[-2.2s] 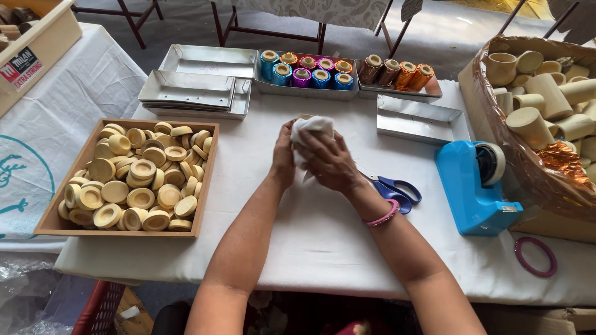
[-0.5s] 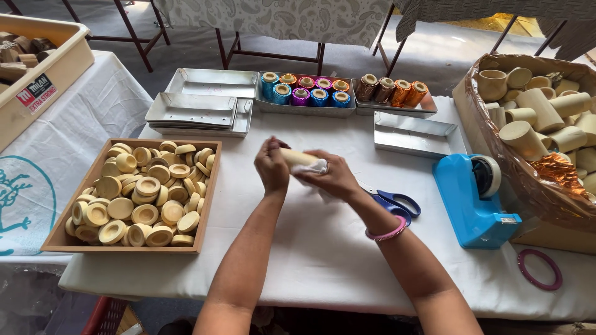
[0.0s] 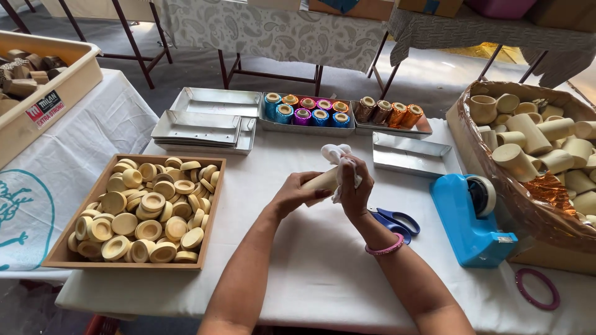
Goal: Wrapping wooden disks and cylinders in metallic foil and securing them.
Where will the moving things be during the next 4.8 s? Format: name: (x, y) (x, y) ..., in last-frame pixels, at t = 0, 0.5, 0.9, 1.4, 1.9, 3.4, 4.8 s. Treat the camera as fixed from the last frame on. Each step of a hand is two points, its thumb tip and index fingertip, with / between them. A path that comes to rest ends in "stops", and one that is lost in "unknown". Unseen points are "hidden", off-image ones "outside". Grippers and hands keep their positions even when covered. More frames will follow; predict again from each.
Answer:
hollow wooden cylinder: (322, 181) (312, 170) (319, 178) (295, 166) (291, 170) (295, 171) hidden
white cloth: (339, 164) (331, 161) (328, 184) (313, 173) (319, 163) (315, 193) (328, 184)
left hand: (327, 193)/(327, 176) (317, 186)/(306, 162) (327, 187)/(318, 164) (295, 157)/(276, 145) (279, 154)/(274, 160) (283, 155)/(279, 154) (332, 192)/(328, 179)
right hand: (347, 164)/(344, 157) (320, 170)/(322, 159) (339, 159)/(318, 157) (307, 188)/(311, 157) (322, 175)/(326, 159) (315, 187)/(312, 162) (320, 166)/(323, 171)

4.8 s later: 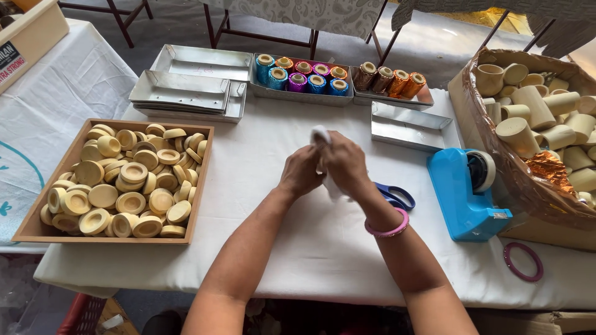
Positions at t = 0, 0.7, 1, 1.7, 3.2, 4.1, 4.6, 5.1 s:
hollow wooden cylinder: hidden (297, 139) (303, 144) (318, 156) (312, 168) (297, 136) stops
white cloth: (326, 158) (334, 202) (316, 142) (321, 142) (326, 138) (304, 146) (310, 133) (314, 129)
left hand: (330, 167)/(326, 153) (314, 148)/(293, 130) (320, 159)/(308, 133) (319, 161)/(317, 141) (307, 134)/(320, 135) (288, 126)/(297, 125) (292, 126)/(296, 124) (296, 126)/(302, 123)
right hand: (319, 139)/(321, 144) (317, 205)/(315, 170) (330, 134)/(336, 122) (331, 139)/(324, 132) (314, 141)/(320, 124) (287, 180)/(282, 157) (296, 169)/(293, 143) (302, 152)/(299, 133)

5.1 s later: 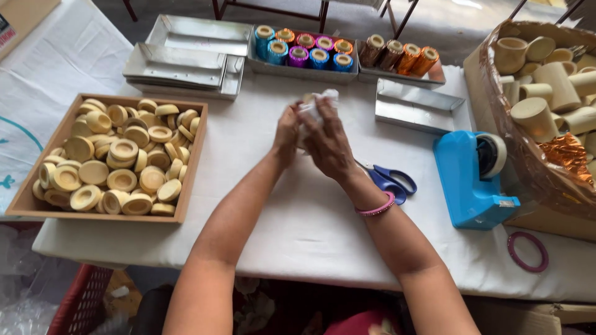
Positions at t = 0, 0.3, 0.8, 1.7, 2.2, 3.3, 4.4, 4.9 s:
hollow wooden cylinder: (305, 119) (309, 134) (304, 124) (305, 122) (309, 126) (311, 120) (286, 114) (290, 113)
white cloth: (319, 110) (324, 109) (320, 115) (323, 120) (326, 120) (338, 109) (309, 140) (314, 127)
left hand: (301, 106)/(308, 102) (307, 109)/(315, 105) (288, 102)/(312, 102) (294, 108)/(308, 100) (303, 107)/(307, 95) (317, 134)/(304, 106) (276, 101)/(265, 92) (327, 139)/(316, 113)
right hand: (305, 134)/(302, 114) (314, 126)/(316, 102) (301, 141)/(301, 120) (315, 132)/(319, 112) (324, 118)/(328, 97) (326, 114)/(338, 95) (295, 138)/(301, 117) (305, 137)/(301, 121)

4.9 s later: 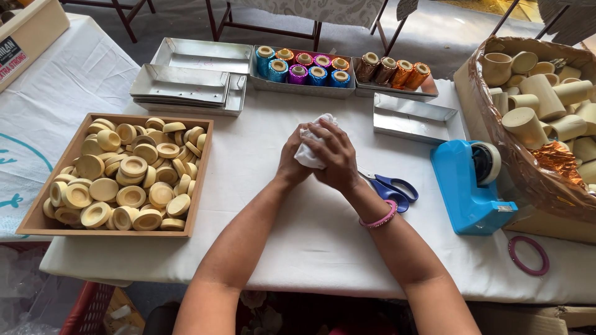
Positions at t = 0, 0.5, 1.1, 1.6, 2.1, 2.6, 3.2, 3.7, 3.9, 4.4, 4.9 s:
hollow wooden cylinder: (291, 130) (294, 128) (297, 129) (304, 132) (311, 135) (317, 149) (325, 156) (315, 158) (306, 132) (311, 133) (321, 146)
white cloth: (315, 142) (316, 144) (314, 142) (321, 138) (336, 134) (339, 128) (351, 125) (328, 132) (372, 109) (396, 143) (396, 143)
left hand: (327, 153)/(315, 128) (303, 135)/(292, 110) (275, 119)/(281, 122) (321, 150)/(324, 139) (301, 125)/(317, 122) (316, 130)/(322, 127) (327, 140)/(329, 134) (315, 132)/(324, 128) (318, 132)/(303, 110) (325, 154)/(316, 123) (337, 154)/(322, 142)
right hand: (306, 152)/(303, 137) (309, 139)/(306, 128) (304, 147)/(306, 126) (301, 158)/(307, 136) (339, 128)/(339, 121) (339, 129)/(340, 112) (357, 126)/(352, 113) (319, 139)/(323, 119) (350, 116)/(352, 100) (486, 207)/(511, 188) outside

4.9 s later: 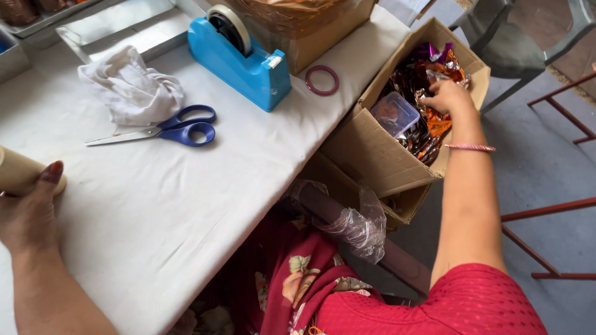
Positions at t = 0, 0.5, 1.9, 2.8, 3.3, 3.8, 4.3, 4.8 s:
hollow wooden cylinder: (26, 175) (8, 186) outside outside outside (7, 157) (5, 164) outside
orange and silver foil sheet: (441, 98) (438, 79) outside (41, 145) outside (3, 172) outside outside
left hand: (57, 165)/(26, 168) (36, 172)/(9, 180) (18, 185)/outside outside outside (38, 182)/outside (60, 191)/outside (28, 187)/outside
right hand: (420, 103)/(432, 89) (443, 100)/(440, 96) outside (28, 74)/(13, 55) (38, 221)/(4, 203) (26, 185)/outside (16, 174)/outside (63, 221)/outside

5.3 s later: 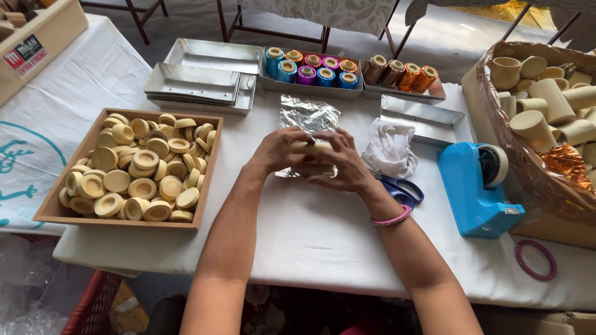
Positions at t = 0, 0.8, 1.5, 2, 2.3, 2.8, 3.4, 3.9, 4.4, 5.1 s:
hollow wooden cylinder: (311, 149) (315, 147) (304, 149) (310, 148) (313, 150) (316, 160) (318, 168) stops
orange and silver foil sheet: (308, 136) (311, 133) (305, 137) (307, 134) (309, 137) (312, 151) (316, 159) stops
left hand: (307, 158)/(310, 144) (313, 151)/(312, 144) (302, 134)/(306, 136) (308, 153)/(313, 144) (305, 160)/(309, 139) (304, 171)/(308, 151) (314, 175)/(310, 158) (315, 171)/(308, 161) (315, 169)/(307, 159) (310, 165)/(304, 141)
right hand: (312, 177)/(314, 155) (329, 148)/(333, 144) (313, 162)/(311, 140) (312, 159)/(318, 134) (318, 160)/(317, 128) (321, 171)/(319, 152) (326, 143)/(341, 123) (324, 157)/(326, 145) (325, 155)/(324, 151) (324, 157)/(331, 153)

